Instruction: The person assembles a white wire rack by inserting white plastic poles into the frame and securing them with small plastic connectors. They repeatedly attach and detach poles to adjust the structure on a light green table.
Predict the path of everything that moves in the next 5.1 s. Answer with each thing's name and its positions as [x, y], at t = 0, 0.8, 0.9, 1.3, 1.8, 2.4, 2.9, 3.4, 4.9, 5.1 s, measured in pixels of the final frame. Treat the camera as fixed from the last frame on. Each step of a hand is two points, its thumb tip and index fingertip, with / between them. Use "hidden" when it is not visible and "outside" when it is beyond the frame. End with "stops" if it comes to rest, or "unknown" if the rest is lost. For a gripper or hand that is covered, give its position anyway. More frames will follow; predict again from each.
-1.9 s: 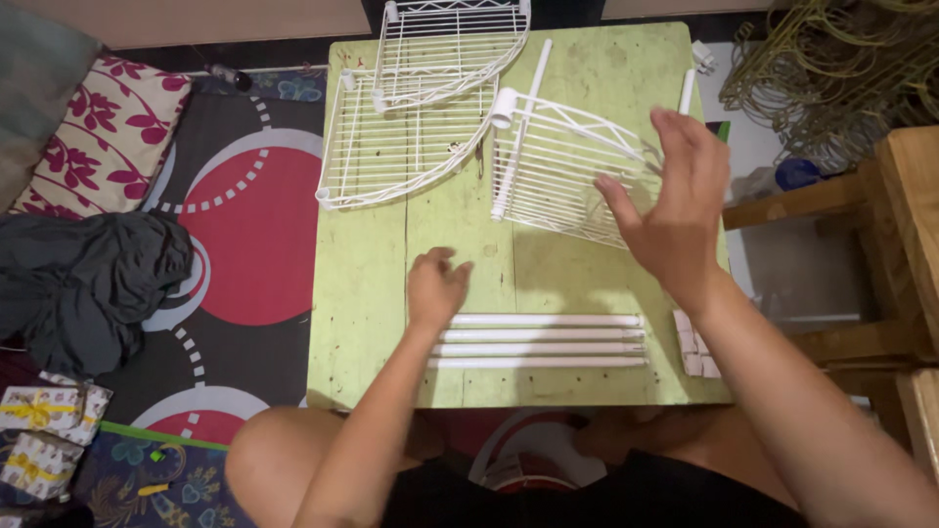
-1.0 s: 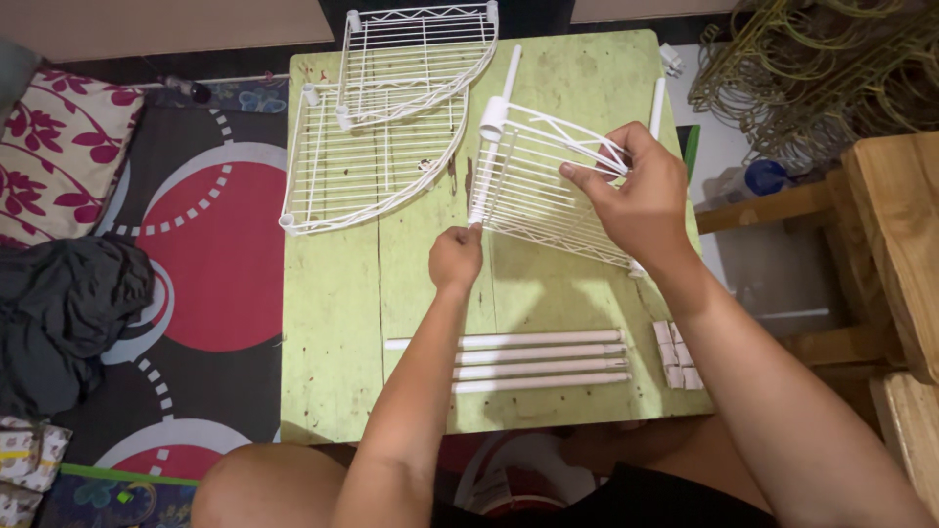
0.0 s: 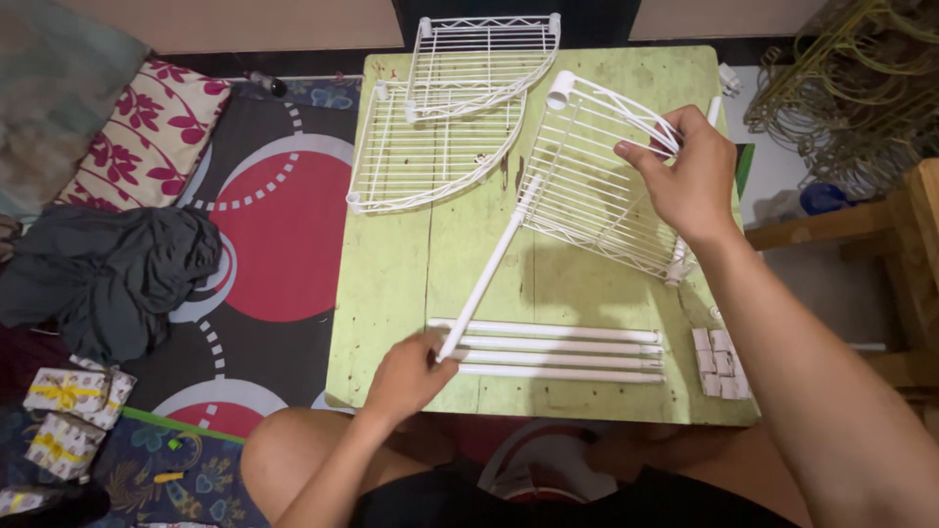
white plastic pole: [489, 271] [461, 295] [453, 303] [417, 327] [388, 365] [517, 291] [562, 354] [631, 266] [546, 318] [550, 322]
left hand: [453, 363]/[438, 358] [404, 391]/[401, 400] [388, 393]/[388, 403] [335, 380]/[339, 387] [315, 348]/[329, 358] [519, 228]/[554, 225] [610, 274]/[622, 309] [564, 338]/[556, 321] [430, 309]/[427, 300] [434, 311]/[432, 306]
right hand: [622, 147]/[655, 140] [619, 138]/[655, 133] [620, 136]/[656, 132] [605, 156]/[644, 141] [575, 236]/[595, 180] [572, 310]/[561, 282] [711, 196]/[644, 189] [763, 201]/[731, 197] [668, 330]/[665, 317] [672, 331]/[668, 319]

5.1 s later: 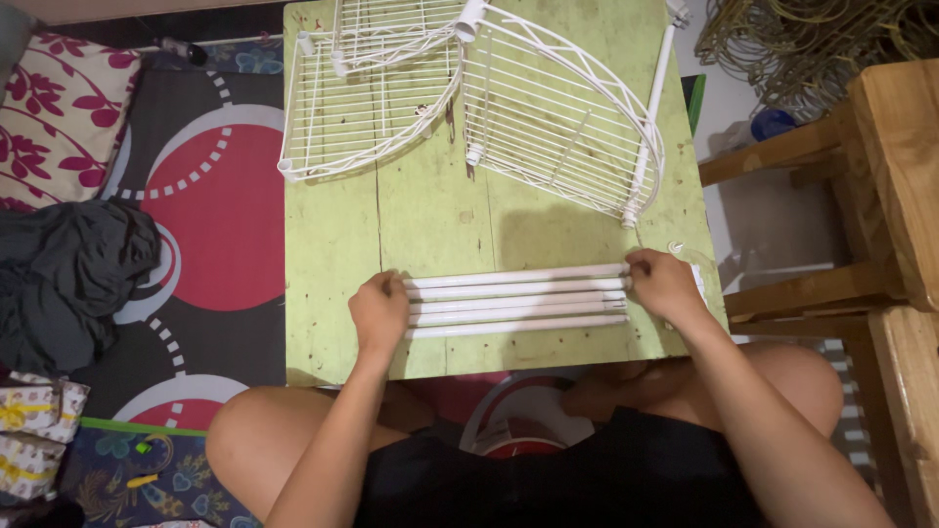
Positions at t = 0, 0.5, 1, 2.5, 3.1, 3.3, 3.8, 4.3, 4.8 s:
white wire corner shelf: [558, 117] [558, 117] [558, 117] [573, 108] [520, 136] [500, 140] [478, 141] [450, 156] [448, 139]
white plastic pole: [650, 120] [650, 120] [650, 120] [644, 85] outside outside outside outside [598, 138]
left hand: [395, 277]/[393, 272] [397, 278]/[396, 277] [426, 251]/[418, 238] [612, 101]/[582, 75] [458, 151]/[415, 152] [429, 166]/[396, 168] [449, 175]/[438, 118] [550, 82]/[565, 1] [529, 65]/outside
right hand: [635, 270]/[630, 259] [636, 272]/[627, 256] [659, 194]/[692, 158] [646, 185]/[634, 200] [671, 118]/[655, 124] [633, 115]/[618, 123] [583, 115]/[569, 120] [606, 155]/[588, 161] [695, 288]/[669, 280]

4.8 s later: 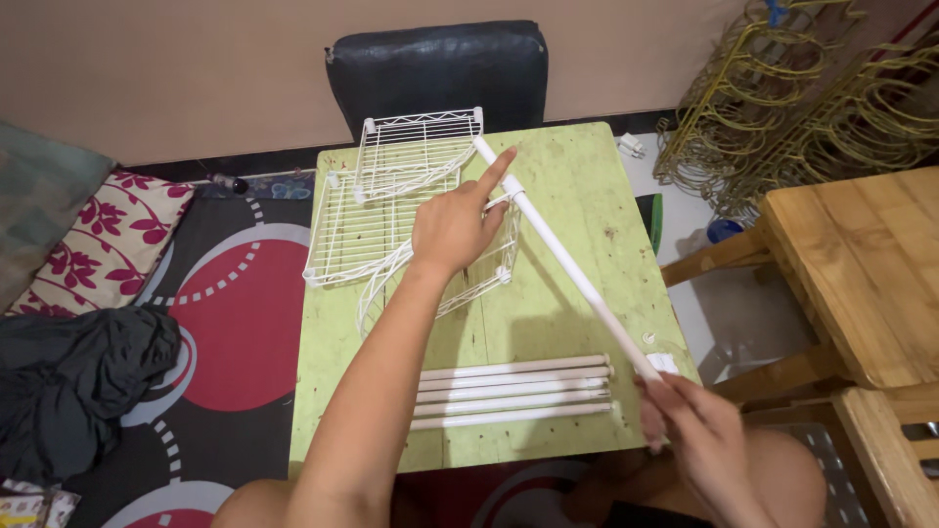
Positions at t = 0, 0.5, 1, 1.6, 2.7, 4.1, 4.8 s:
white wire corner shelf: [440, 264] [439, 265] [445, 271] [440, 262] [451, 260] [455, 268] [503, 318]
white plastic pole: [565, 261] [677, 312] [494, 195] [462, 185] [570, 325] [500, 361] [502, 356]
left hand: [504, 208]/[510, 148] [503, 209]/[477, 125] [520, 209]/[489, 178] [503, 194]/[464, 187] [509, 209]/[488, 203] [514, 224]/[491, 221] [543, 344]/[564, 327]
right hand: [661, 390]/[639, 383] [781, 464]/[755, 453] [615, 272]/[605, 274] [607, 234]/[597, 250] [662, 354]/[656, 336] [567, 354]/[552, 343] [639, 286]/[603, 294]

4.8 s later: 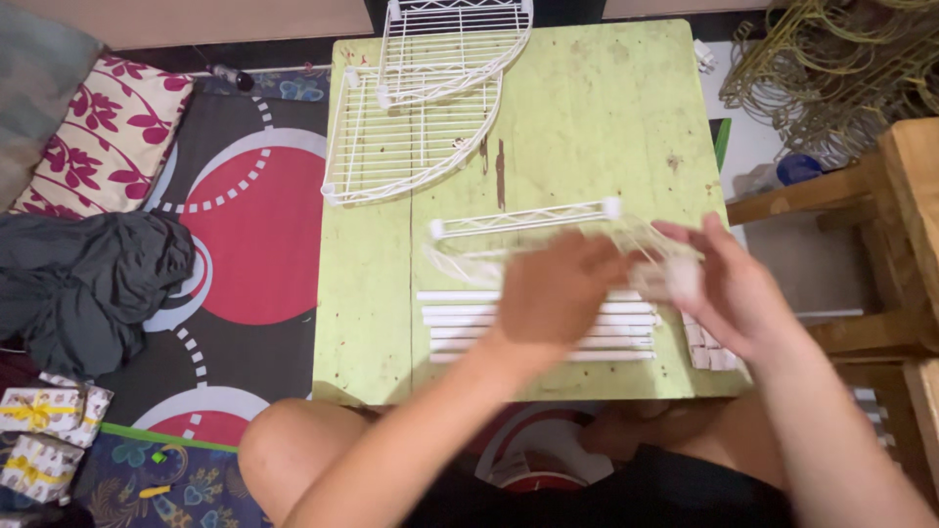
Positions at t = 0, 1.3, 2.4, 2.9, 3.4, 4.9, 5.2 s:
white wire corner shelf: [550, 252] [528, 224] [630, 255] [663, 256] [633, 236] [428, 136] [431, 141]
white wire corner shelf: [449, 47] [449, 47] [455, 49] [452, 68] [449, 51] [420, 123] [419, 127]
left hand: [599, 285]/[628, 268] [438, 235]/[443, 214] [407, 137]/[412, 104] [421, 130]/[427, 117] [394, 146]/[399, 132] [378, 218]/[339, 195] [377, 224]/[335, 193]
right hand: [713, 226]/[662, 232] [644, 238]/[681, 181] [753, 277]/[739, 288] [769, 305]/[757, 318] [749, 283]/[733, 292] [507, 110]/[514, 127] [497, 116]/[509, 130]

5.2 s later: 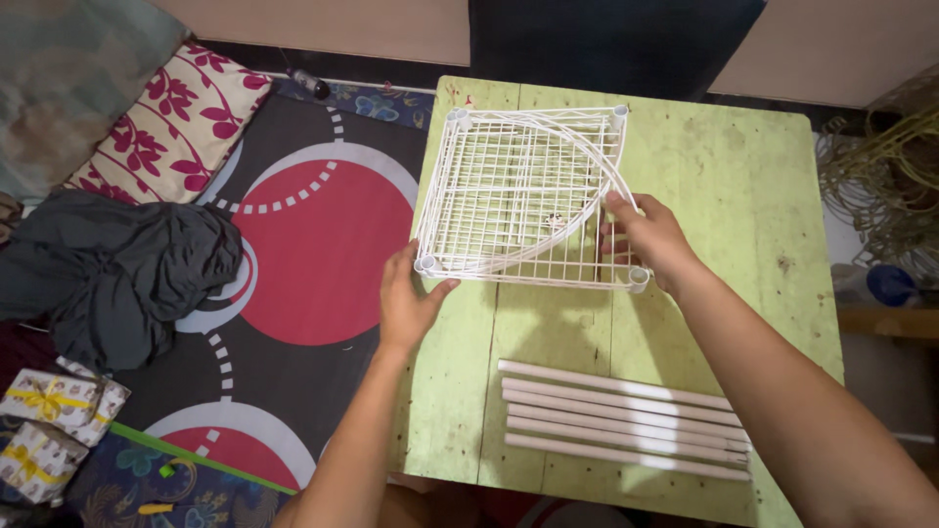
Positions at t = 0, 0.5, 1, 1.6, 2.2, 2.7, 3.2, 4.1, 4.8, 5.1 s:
white plastic pole: [619, 400] [619, 400] [609, 401] [612, 411] [615, 413] [607, 406] [600, 384] [581, 325] stops
white plastic pole: [616, 384] [616, 384] [601, 385] [594, 395] [603, 395] [606, 392] [600, 371] [581, 311] stops
bunch of white plastic poles: [625, 436] [625, 436] [615, 440] [617, 448] [616, 446] [615, 440] [608, 418] [587, 354] stops
left hand: [454, 282]/[414, 241] [422, 296]/[395, 257] [560, 467]/[577, 383] [554, 467]/[581, 392] [568, 468]/[577, 391] [571, 460]/[582, 387] [561, 432]/[571, 360] [546, 375]/[550, 301] [540, 383]/[562, 302] [543, 384]/[566, 305]
right hand: [613, 194]/[614, 203] [716, 279]/[715, 270] [674, 485]/[674, 404] [678, 470]/[698, 402] [769, 464]/[764, 424] [778, 458]/[776, 412] [739, 426]/[731, 392] [740, 354]/[731, 322] [741, 361]/[756, 335] [824, 442]/[847, 419]

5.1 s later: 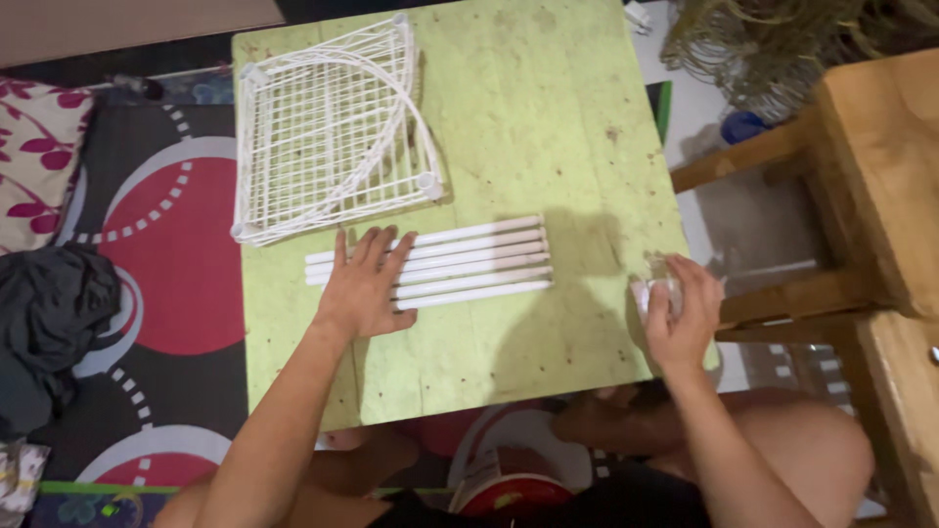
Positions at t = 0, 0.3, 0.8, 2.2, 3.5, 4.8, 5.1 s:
pile of small white plastic connectors: [656, 299] [656, 310] [650, 297] [588, 252] [586, 238] stops
left hand: [411, 316]/[407, 235] [413, 313]/[406, 234] [413, 311]/[407, 238] [415, 309]/[406, 246] [416, 309]/[414, 232] [444, 348]/[426, 309] [448, 348]/[430, 309]
right hand: [654, 287]/[667, 259] [640, 321]/[663, 288] [639, 307]/[647, 285] [579, 257]/[587, 240] [638, 267]/[645, 254] [601, 323]/[614, 291] [589, 329]/[596, 297]

